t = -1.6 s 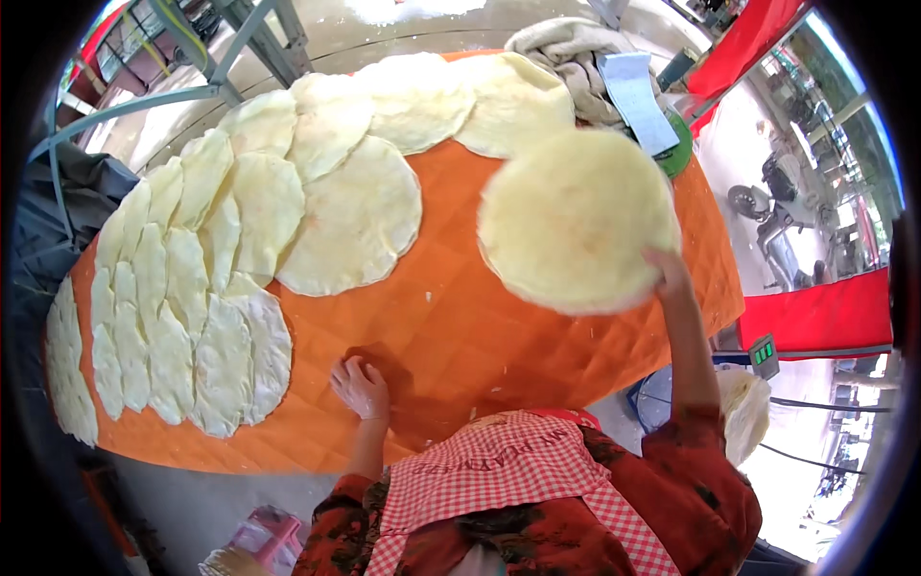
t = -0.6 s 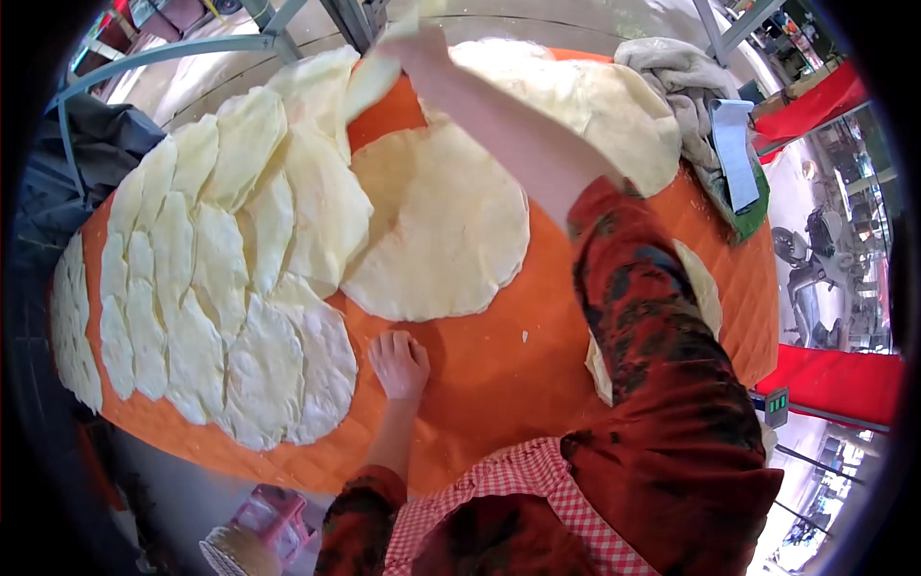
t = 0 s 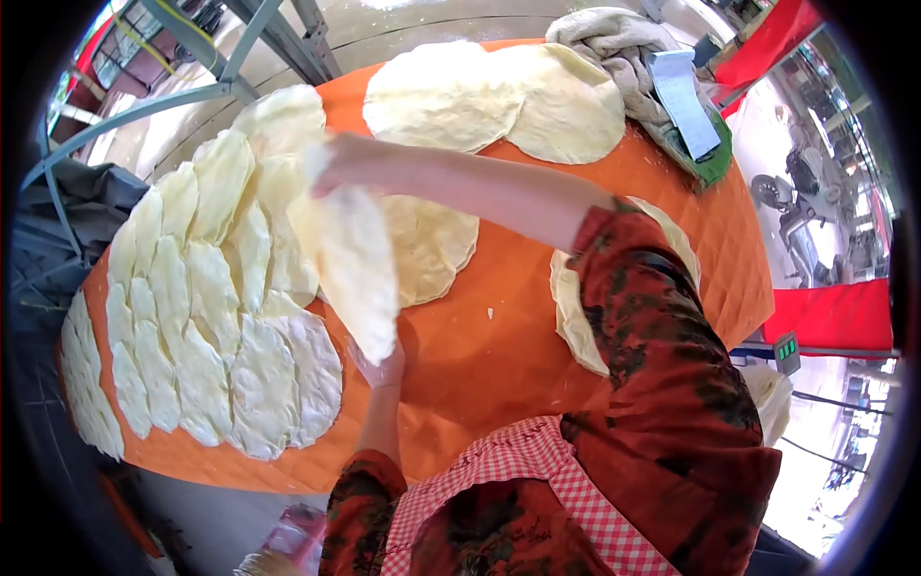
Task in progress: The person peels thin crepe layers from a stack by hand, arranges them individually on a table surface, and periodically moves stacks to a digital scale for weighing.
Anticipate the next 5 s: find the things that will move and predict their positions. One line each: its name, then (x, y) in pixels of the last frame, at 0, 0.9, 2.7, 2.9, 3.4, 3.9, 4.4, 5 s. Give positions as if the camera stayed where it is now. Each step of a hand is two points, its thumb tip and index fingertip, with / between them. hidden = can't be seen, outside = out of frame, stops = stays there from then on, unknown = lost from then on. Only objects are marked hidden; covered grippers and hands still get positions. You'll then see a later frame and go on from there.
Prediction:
thin round crepe: (350, 266) (392, 164) (628, 288) hidden hidden hidden hidden hidden
thin round crepe: (439, 98) (439, 98) (653, 146) (646, 277) (637, 292) (637, 292) hidden hidden
thin round crepe: (561, 104) (561, 104) (561, 104) (561, 104) (561, 104) (672, 92) (596, 291) (598, 291)
left hand: (389, 333)/(376, 325) (385, 341)/(379, 341) (394, 330)/(388, 330) (401, 326)/(393, 326) (394, 341)/(389, 339) (396, 336)/(390, 334) (396, 362)/(391, 359) (257, 441)/(256, 440)
right hand: (319, 194)/(316, 175) (430, 110)/(429, 98) (727, 186)/(718, 176) (706, 321)/(697, 315) (559, 258)/(563, 237) (725, 52)/(729, 52) (508, 355)/(502, 321) (295, 350)/(303, 343)

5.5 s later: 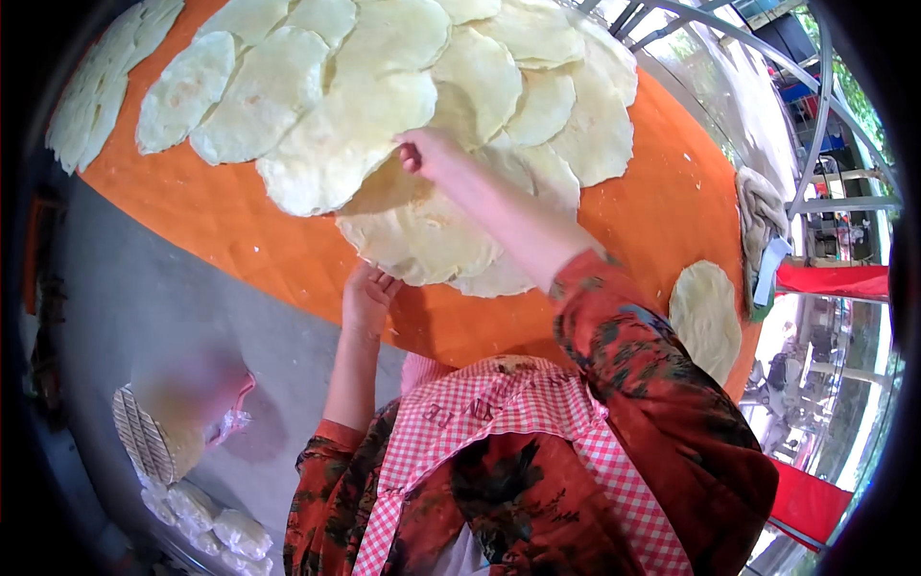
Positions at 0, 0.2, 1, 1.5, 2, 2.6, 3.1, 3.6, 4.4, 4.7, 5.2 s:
thin round crepe: (345, 144) (414, 176) (486, 212) (529, 241) (561, 275) stops
thin round crepe: (420, 228) (461, 261) hidden hidden hidden hidden hidden hidden hidden hidden hidden
thin round crepe: (475, 84) (475, 84) (475, 84) (475, 84) (475, 84) outside (502, 33) outside (571, 96) (555, 106) (623, 203)
left hand: (367, 260)/(382, 250) (363, 259)/(385, 244) (456, 296)/(452, 291) (462, 284)/(460, 273) (378, 165)/(372, 160) (385, 170)/(380, 164) (377, 177)/(373, 171) (377, 171)/(374, 165) (373, 171)/(371, 166) (366, 176)/(363, 170) (379, 164)/(375, 158)
right hand: (397, 141)/(405, 144) (490, 211)/(495, 213) (558, 218)/(567, 207) (598, 268)/(594, 255) (548, 161)/(555, 162) outside (559, 58)/(564, 61) (610, 31)/(612, 34) (625, 128)/(632, 125) (613, 124)/(613, 125) (680, 299)/(672, 300)

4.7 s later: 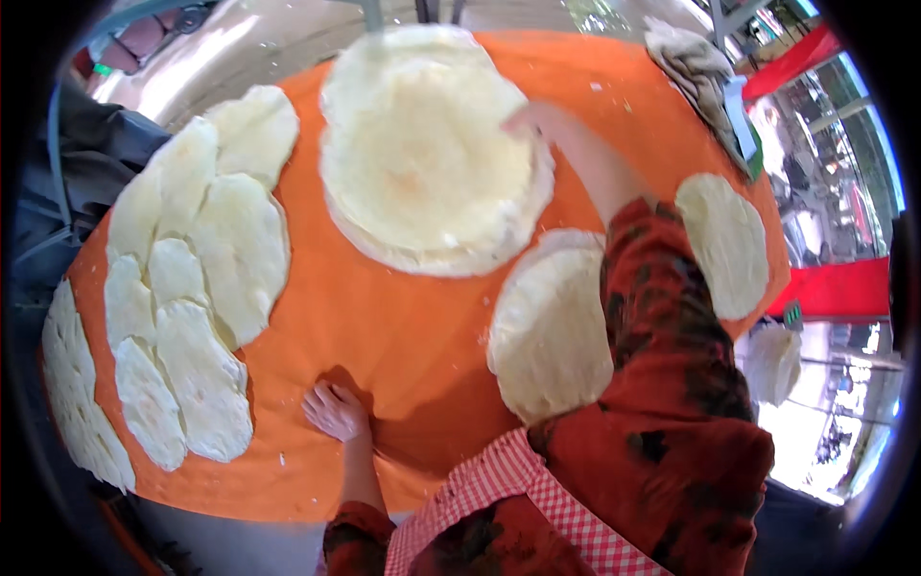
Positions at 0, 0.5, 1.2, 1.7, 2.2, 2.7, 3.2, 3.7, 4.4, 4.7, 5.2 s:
thin round crepe: (429, 161) (572, 244) (549, 324) hidden hidden hidden hidden hidden hidden hidden hidden
thin round crepe: (403, 50) (403, 50) (414, 70) (578, 323) (599, 330) (593, 315) (570, 273) (598, 199) (577, 309) (635, 317) (579, 300)
stack of pale crepes: hidden hidden hidden (566, 345) (585, 344) (597, 347) (585, 330) (597, 348) (652, 404) stops
left hand: (333, 387)/(326, 386) (333, 374)/(326, 372) (336, 383)/(330, 382) (325, 370)/(318, 366) (578, 427)/(582, 408) (592, 409)/(573, 383) (574, 391)/(557, 373) (587, 394)/(566, 376) (603, 399)/(591, 380) (553, 424)/(536, 415) (578, 406)/(548, 399)
right hand: (499, 126)/(500, 121) (690, 298)/(681, 293) (469, 61)/(477, 59) (627, 371)/(631, 348) (623, 382)/(610, 376) (628, 398)/(619, 364) (627, 262)/(621, 267) (646, 275)/(625, 268) (620, 354)/(610, 345) (689, 348)/(679, 350) (624, 337)/(612, 338)

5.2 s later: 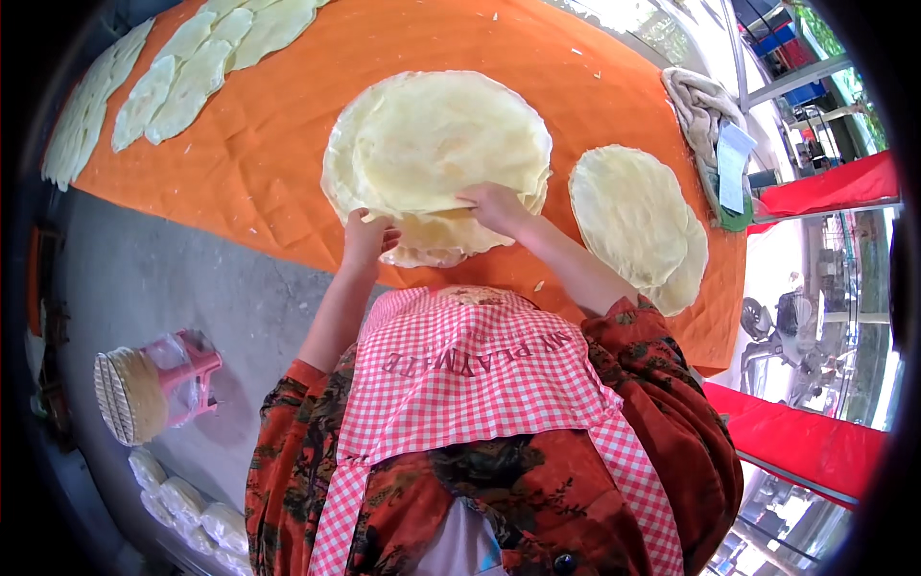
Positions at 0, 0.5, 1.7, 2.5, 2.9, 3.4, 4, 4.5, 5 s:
thin round crepe: (446, 144) (450, 144) (462, 132) (447, 130) (446, 136) (458, 125) (460, 149) (460, 142) (475, 80)
stack of pale crepes: (435, 184) (436, 179) (399, 170) (412, 168) (400, 167) (408, 174) (415, 170) (423, 172) (427, 170)
left hand: (388, 217)/(373, 210) (409, 219)/(406, 227) (420, 230)/(414, 202) (388, 210)/(373, 197) (403, 196)/(408, 188) (377, 199)/(370, 187) (412, 235)/(409, 232) (428, 227)/(429, 226) (423, 235)/(421, 220)
right hand: (472, 202)/(460, 195) (474, 209)/(460, 199) (499, 114)/(500, 114) (470, 193)/(461, 194) (443, 206)/(446, 179) (468, 195)/(462, 197) (459, 236)/(462, 196) (472, 207)/(461, 191) (504, 126)/(491, 123)

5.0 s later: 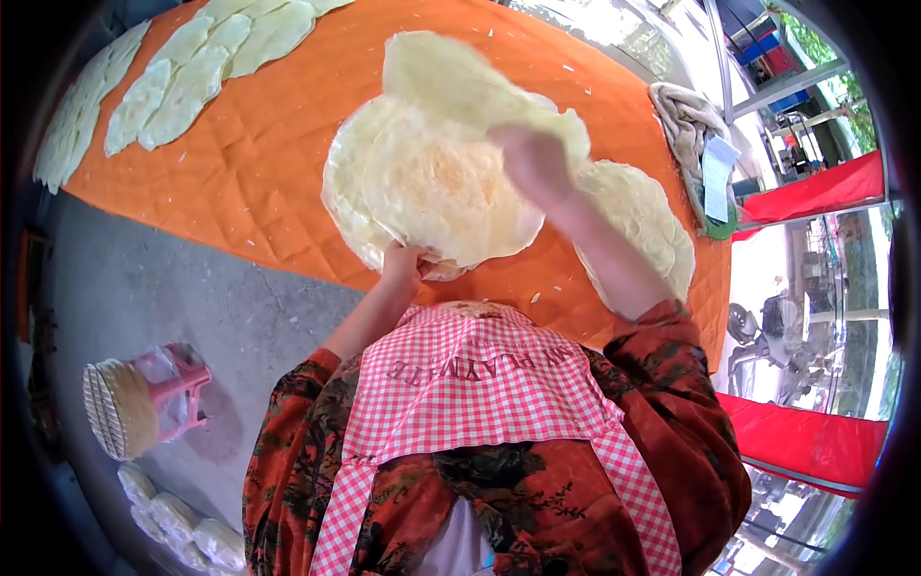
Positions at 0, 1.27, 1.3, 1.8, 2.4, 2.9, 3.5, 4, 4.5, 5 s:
thin round crepe: (482, 98) (456, 165) (456, 164) (458, 172) (459, 151) (462, 177) (461, 176) (463, 163) (463, 170) (460, 172)
left hand: (422, 248)/(420, 233) (435, 247)/(437, 230) stops
right hand: (508, 144)/(495, 140) (464, 242)/(464, 236) (464, 241)/(464, 233) (456, 258)/(458, 221) (481, 200)/(473, 193) (470, 263)/(465, 230) (470, 250)/(468, 229) (481, 218)/(476, 212) (473, 244)/(465, 229) (462, 252)/(457, 230)

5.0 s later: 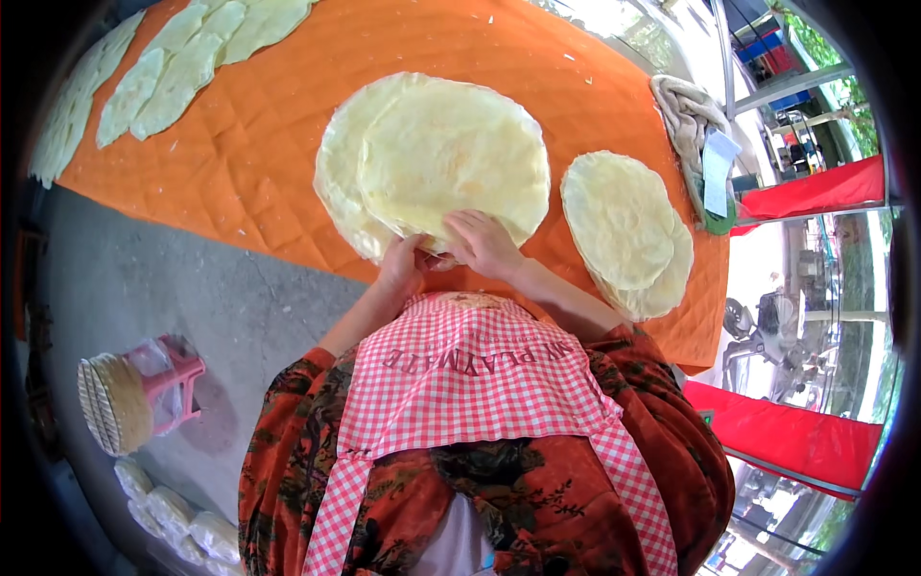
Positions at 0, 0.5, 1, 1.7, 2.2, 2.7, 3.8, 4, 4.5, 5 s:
thin round crepe: (453, 158) (451, 127) (455, 156) (457, 154) (453, 162) (455, 161) (472, 107) (434, 157) (428, 89) (417, 126)
stack of pale crepes: (423, 173) (426, 178) (422, 174) (427, 179) (426, 177) (424, 176) (411, 190) stops
left hand: (421, 232)/(428, 221) (422, 237)/(427, 225) (425, 238)/(425, 223) (431, 245)/(432, 225) (432, 250)/(430, 228) (433, 237)/(433, 223) (363, 194)/(402, 192) (362, 194)/(404, 186) (361, 233)/(355, 217) (371, 208)/(372, 205)
right hand: (455, 240)/(451, 218) (496, 151)/(490, 148) (465, 240)/(458, 220) (482, 220)/(471, 211) (468, 239)/(460, 228) (455, 240)/(454, 216) (497, 157)/(486, 147) (454, 235)/(453, 229) (453, 149)/(449, 149) (447, 186)/(434, 182)

